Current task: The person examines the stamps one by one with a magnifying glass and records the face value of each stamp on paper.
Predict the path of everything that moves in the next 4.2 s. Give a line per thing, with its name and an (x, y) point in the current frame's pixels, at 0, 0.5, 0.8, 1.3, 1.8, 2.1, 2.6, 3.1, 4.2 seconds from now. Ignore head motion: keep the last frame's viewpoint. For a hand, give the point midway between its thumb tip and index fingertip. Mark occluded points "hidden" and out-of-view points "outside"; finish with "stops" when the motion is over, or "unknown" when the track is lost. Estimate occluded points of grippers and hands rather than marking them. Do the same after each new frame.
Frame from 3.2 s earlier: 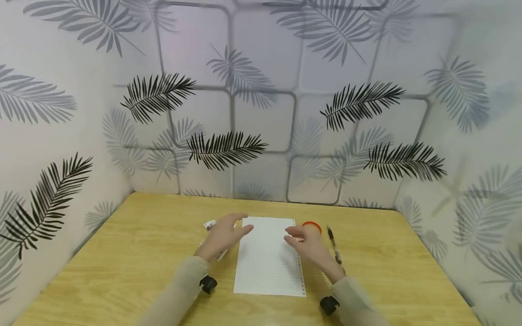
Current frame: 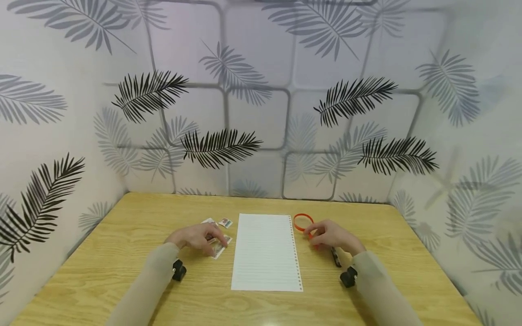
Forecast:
red magnifying glass: (305, 225) (299, 223) (293, 221) (279, 221) (269, 226) (262, 228) (249, 234) (240, 236) (224, 255)
right hand: (305, 233) (300, 231) (295, 228) (284, 230) (275, 234) (269, 237) (262, 240) (254, 243) (244, 256)

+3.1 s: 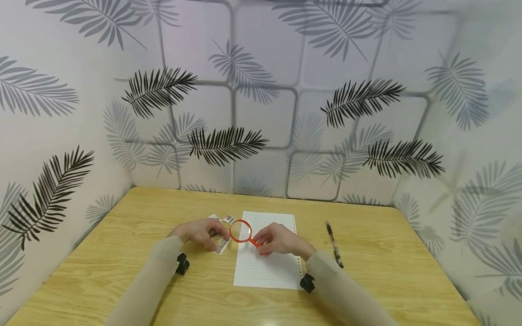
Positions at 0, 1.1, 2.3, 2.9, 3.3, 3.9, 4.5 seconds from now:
red magnifying glass: (244, 233) (229, 250) (226, 254) (227, 253) (228, 252) (241, 241) (260, 233)
left hand: (226, 238) (226, 238) (225, 239) (225, 239) (226, 239) (227, 228) (234, 220)
right hand: (257, 241) (247, 253) (247, 253) (247, 253) (249, 253) (258, 246) (270, 243)

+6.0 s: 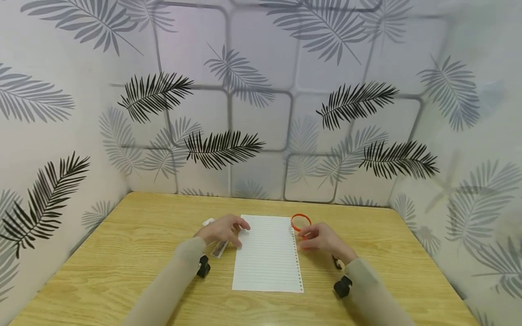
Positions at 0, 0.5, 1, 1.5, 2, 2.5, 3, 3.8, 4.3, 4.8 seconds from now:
red magnifying glass: (303, 225) (308, 229) (309, 233) stops
black pen: (335, 260) (335, 260) (335, 260) (335, 260) (335, 260) (335, 260) (335, 260) (323, 248) (326, 250) (332, 245)
right hand: (297, 234) (303, 236) (305, 239) (305, 240) (306, 239) (311, 234) (323, 231) stops

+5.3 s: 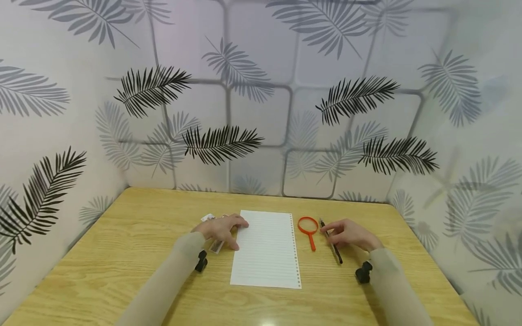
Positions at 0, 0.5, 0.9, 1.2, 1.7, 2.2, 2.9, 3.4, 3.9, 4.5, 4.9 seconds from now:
black pen: (331, 241) (329, 239) (324, 237) (320, 236) (311, 234) (301, 232) (296, 221) (290, 218) (280, 220) (270, 218) (267, 220)
right hand: (321, 230) (320, 228) (316, 226) (312, 226) (303, 223) (294, 221) (283, 218) (275, 210) (262, 220) (255, 222) (252, 224)

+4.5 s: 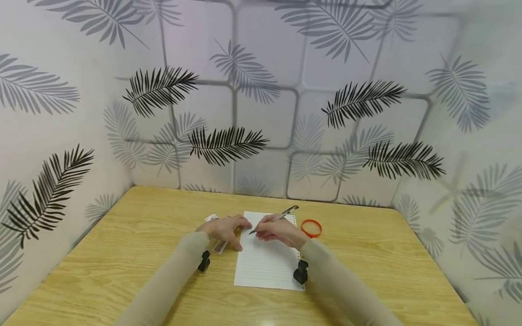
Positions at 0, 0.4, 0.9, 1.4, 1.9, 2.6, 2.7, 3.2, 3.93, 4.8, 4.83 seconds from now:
right hand: (259, 223) (255, 226) (255, 231) stops

